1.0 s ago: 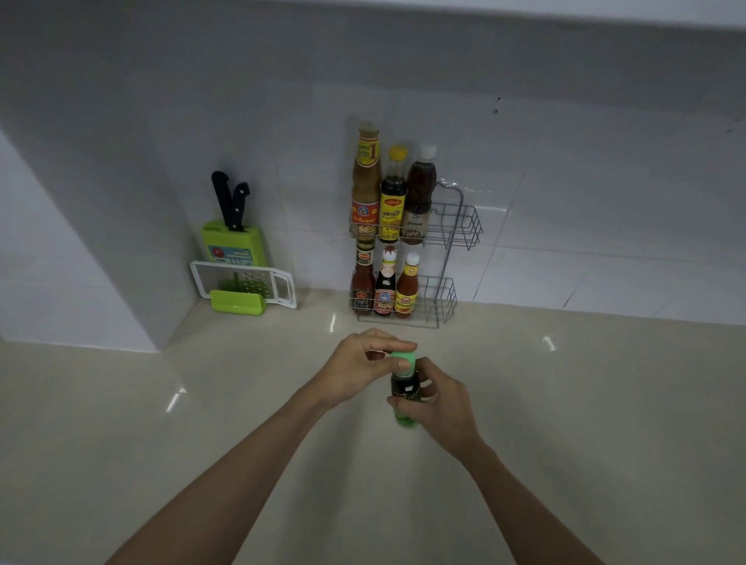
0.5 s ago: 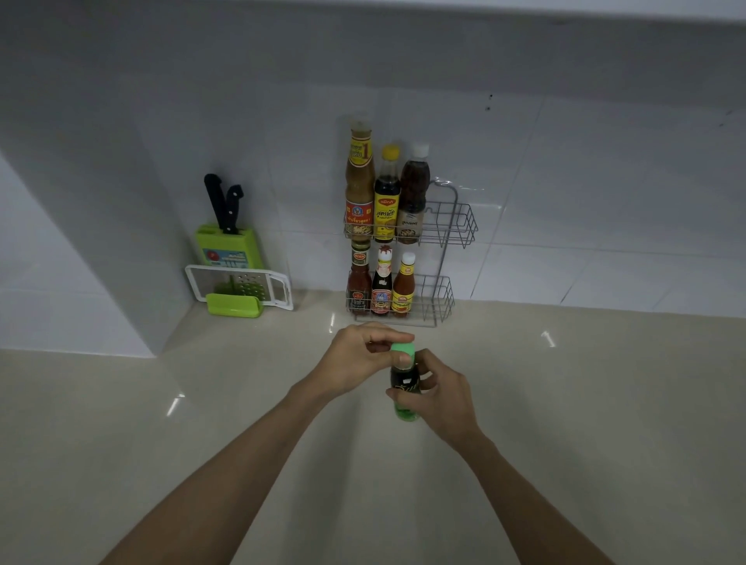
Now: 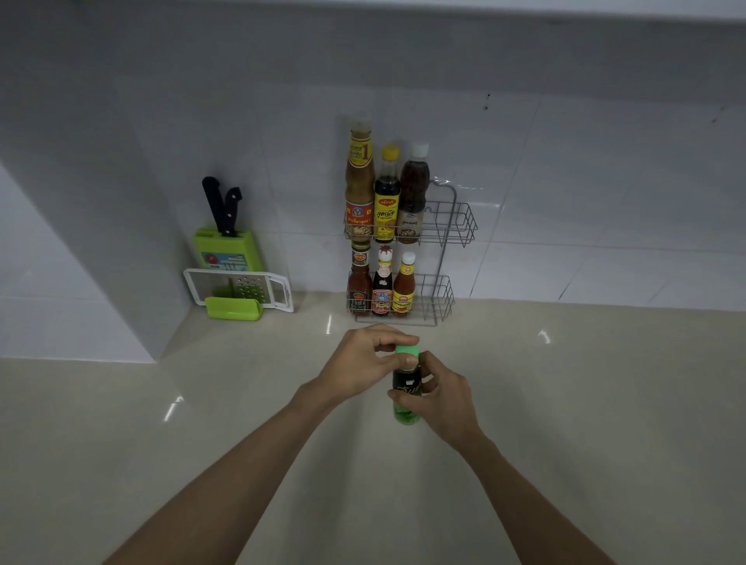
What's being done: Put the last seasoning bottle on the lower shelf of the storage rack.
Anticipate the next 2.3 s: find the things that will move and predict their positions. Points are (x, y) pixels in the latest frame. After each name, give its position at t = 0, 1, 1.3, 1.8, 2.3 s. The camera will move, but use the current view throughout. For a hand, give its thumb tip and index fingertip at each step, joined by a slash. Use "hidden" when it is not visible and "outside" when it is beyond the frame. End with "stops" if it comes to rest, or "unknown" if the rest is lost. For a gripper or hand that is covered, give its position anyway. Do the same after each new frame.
small dark seasoning bottle with green cap: (407, 384) (451, 278) (436, 276) (424, 291) (424, 292)
left hand: (413, 357)/(419, 335) (398, 318)/(397, 288) (401, 327)/(403, 290) (394, 330)/(400, 294) (391, 332)/(400, 295)
right hand: (389, 394)/(408, 372) (430, 283)/(455, 275) (421, 283)/(441, 271) (410, 295)/(427, 281) (410, 309)/(430, 281)

